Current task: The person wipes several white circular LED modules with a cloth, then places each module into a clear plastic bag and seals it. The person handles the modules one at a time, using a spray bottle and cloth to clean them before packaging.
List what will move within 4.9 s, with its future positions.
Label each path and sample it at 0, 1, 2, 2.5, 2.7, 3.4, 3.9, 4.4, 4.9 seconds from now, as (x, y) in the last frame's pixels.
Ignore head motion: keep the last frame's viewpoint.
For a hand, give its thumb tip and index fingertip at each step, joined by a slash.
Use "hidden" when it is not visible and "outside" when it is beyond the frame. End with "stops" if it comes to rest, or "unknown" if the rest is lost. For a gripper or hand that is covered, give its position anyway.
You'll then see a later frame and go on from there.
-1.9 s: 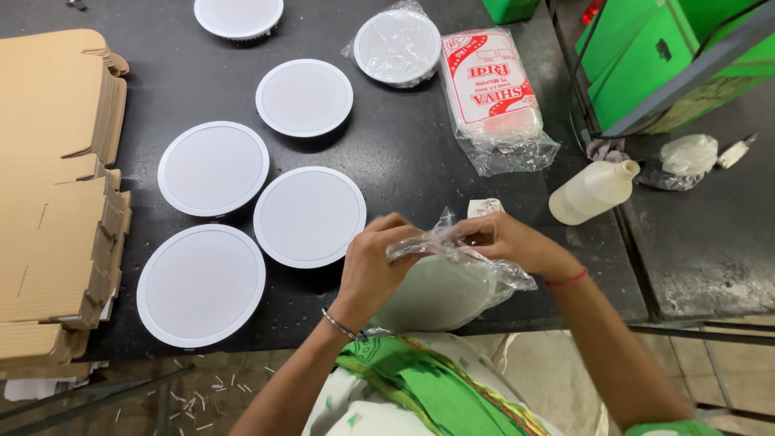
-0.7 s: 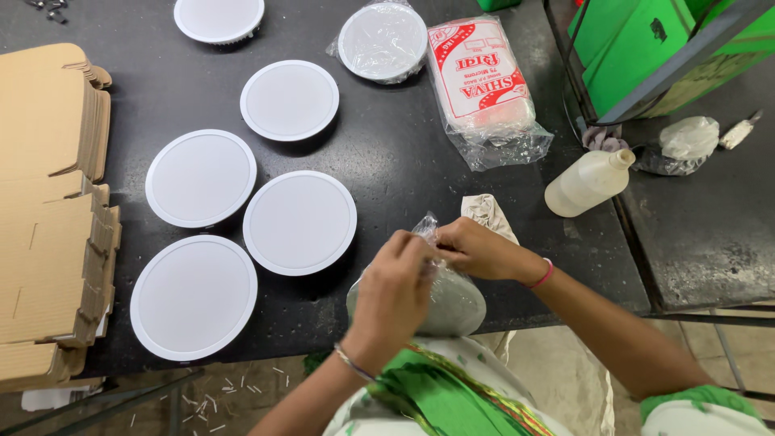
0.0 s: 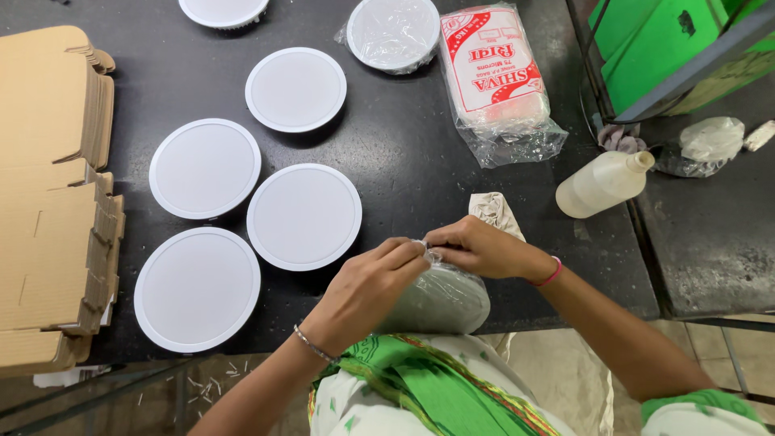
white round LED module: (430, 297) outside (400, 21) stops
clear plastic bag: (436, 288) outside (401, 15) stops
clear plastic bag: hidden hidden hidden hidden (505, 135) (520, 245) (444, 279) (407, 296) (400, 283)
left hand: (407, 280)/(425, 261) (263, 273)/(230, 243) (332, 261)/(329, 231) (350, 271)/(347, 247) (404, 264)/(405, 239) (446, 239)/(440, 216) (352, 218)/(356, 215) (403, 244)/(354, 200) (356, 237)/(353, 235)
right hand: (434, 257)/(425, 253) (398, 48)/(389, 17) (509, 125)/(501, 105) (510, 106)/(512, 97) (511, 124)/(508, 119) (465, 244)/(469, 223) (484, 252)/(480, 247) (410, 224)/(405, 215) (419, 221)/(410, 220)

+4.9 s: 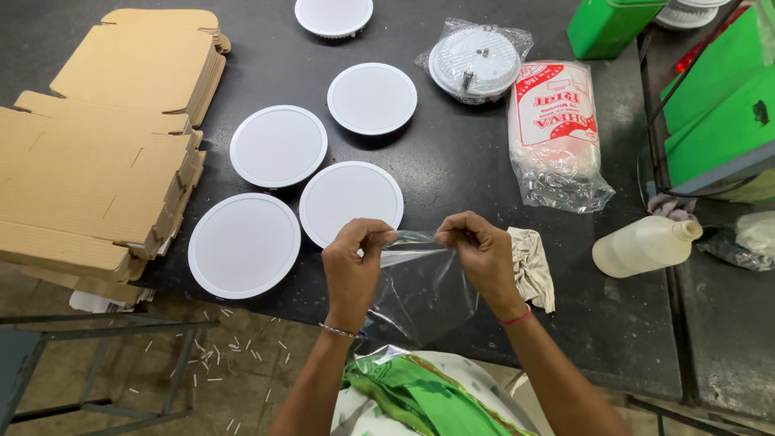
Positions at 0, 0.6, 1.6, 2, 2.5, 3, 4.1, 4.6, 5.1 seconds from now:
white round LED module: (351, 205) (351, 205) (351, 205) (351, 205) (347, 205) (494, 244) (465, 273) (464, 245) (438, 219)
clear plastic bag: (418, 285) (410, 286) (359, 286) (269, 240) (254, 193) (341, 195) (461, 185) (455, 202) (421, 202)
left hand: (389, 231)/(387, 228) (386, 226)/(389, 234) (315, 236)/(288, 253) (226, 218)/(245, 167) (208, 120)/(248, 89) (382, 160)/(394, 161) (486, 245)/(506, 231) (411, 237)/(408, 233) (442, 255)/(439, 251)
right hand: (449, 234)/(441, 231) (442, 230)/(439, 241) (401, 282)/(398, 296) (344, 280)/(327, 265) (396, 216)/(375, 204) (558, 224)/(544, 221) (521, 261)/(514, 239) (524, 249)/(520, 231) (483, 246)/(481, 237)

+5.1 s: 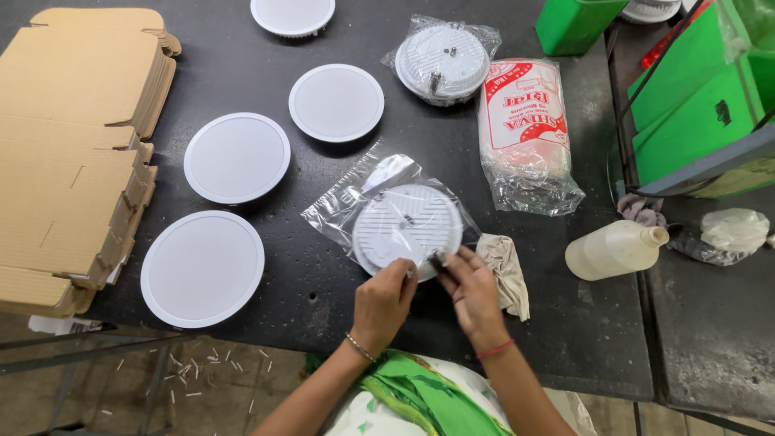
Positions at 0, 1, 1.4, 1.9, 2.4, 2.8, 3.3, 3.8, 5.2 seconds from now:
white round LED module: (408, 231) (374, 210) (393, 299) (394, 312) (396, 316) (404, 319) (400, 319) (400, 319) (415, 162)
clear plastic bag: (390, 214) (376, 214) (401, 273) (418, 296) (414, 304) (415, 311) (409, 310) (407, 312) (415, 157)
left hand: (412, 272)/(409, 267) (377, 237)/(384, 207) (372, 264)/(375, 238) (397, 251)/(396, 241) (389, 253)/(390, 243) (405, 296)/(400, 259) (410, 329)/(408, 292) (389, 274)/(398, 266) (325, 236)/(319, 210)
right hand: (456, 256)/(454, 246) (447, 235)/(440, 220) (449, 267)/(433, 255) (414, 290)/(396, 270) (407, 292)/(402, 279) (404, 286)/(404, 278) (407, 284)/(389, 267) (411, 282)/(402, 273) (473, 206)/(470, 204)

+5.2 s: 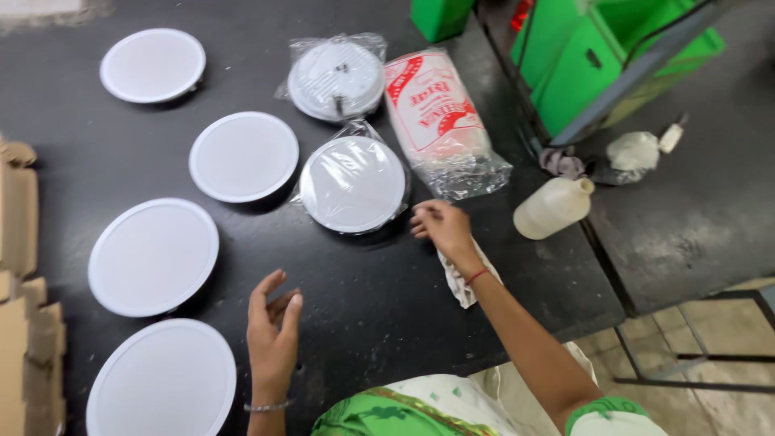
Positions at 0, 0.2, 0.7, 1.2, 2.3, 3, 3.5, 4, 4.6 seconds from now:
left hand: (296, 300)/(279, 276) (306, 306)/(291, 286) (320, 311)/(308, 293) (436, 267)/(438, 248) (453, 174)/(447, 149) (455, 177)/(452, 152) (451, 173)/(444, 144) (456, 179)/(450, 155) (455, 180)/(444, 164)
right hand: (425, 208)/(420, 207) (463, 173)/(462, 163) (437, 139)/(435, 134) (438, 135)/(436, 133) (448, 141)/(455, 124) (459, 144)/(463, 130) (448, 139)/(453, 136) (453, 154)/(457, 142) (469, 202)/(470, 201)

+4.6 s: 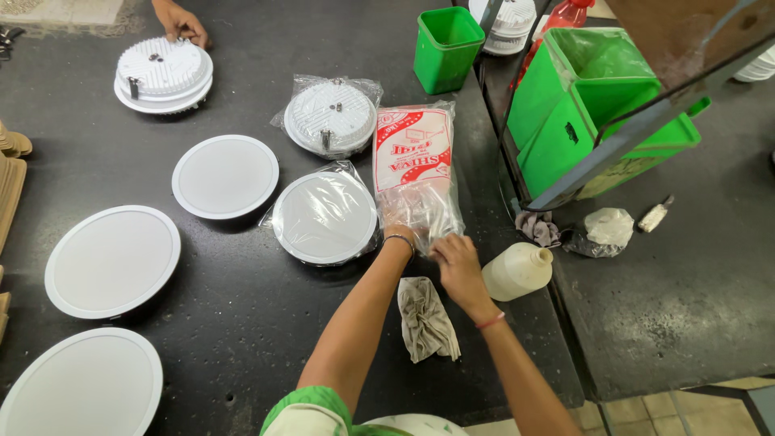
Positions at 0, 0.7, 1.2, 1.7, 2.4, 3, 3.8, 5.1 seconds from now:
clear plastic bag: hidden hidden hidden hidden hidden (515, 328) (647, 376) (592, 369)
thin stack of clear plastic bags: (426, 218) (419, 230) (420, 242) (421, 229) (419, 324) (424, 324) (452, 330) (446, 351)
left hand: (429, 227)/(422, 209) (411, 248)/(412, 242) (419, 260)/(410, 265) (440, 261)/(446, 247) (423, 209)/(425, 185) (404, 328)/(408, 274) (419, 321)/(396, 252) (391, 297)/(383, 301)
right hand: (433, 252)/(434, 251) (433, 265)/(428, 259) (444, 272)/(438, 268) (439, 264)/(437, 263) (482, 416)/(482, 412) (601, 386)/(606, 390) (758, 393)/(756, 383) (500, 284)/(539, 246)

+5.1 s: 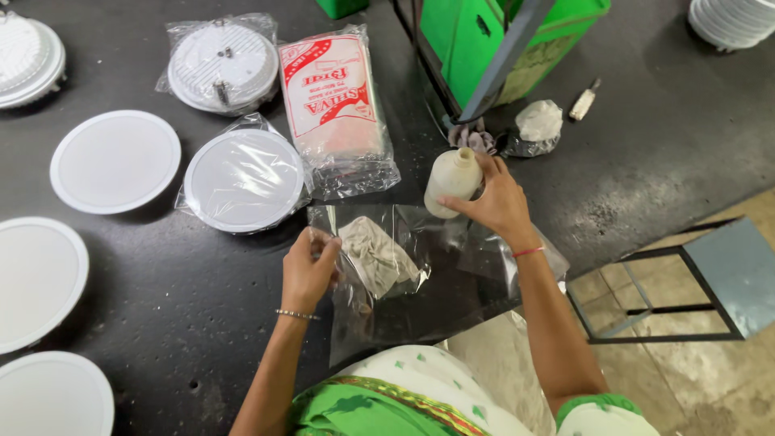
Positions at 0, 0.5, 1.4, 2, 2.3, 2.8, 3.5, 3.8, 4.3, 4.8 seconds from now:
clear plastic bag: (527, 260) (527, 260) (461, 273) (213, 333) (195, 340) (243, 317) (209, 400) (192, 430) outside outside
thin stack of clear plastic bags: (406, 279) (430, 259) (367, 265) stops
translucent white plastic bottle: (453, 183) (534, 145) (445, 206) stops
left hand: (338, 241)/(332, 248) (350, 216)/(348, 222) (407, 370)/(370, 249) (163, 339)/(177, 318) (154, 355)/(159, 333) (285, 407)/(258, 353) (174, 337)/(173, 336) (134, 369)/(173, 374) outside outside
right hand: (444, 201)/(475, 154) (515, 165)/(566, 126) (535, 137)/(521, 116) (283, 299)/(289, 248) (282, 308)/(276, 326) (275, 325)/(259, 325) (245, 294)/(244, 293) (253, 317)/(255, 323) (249, 367)/(269, 371) outside

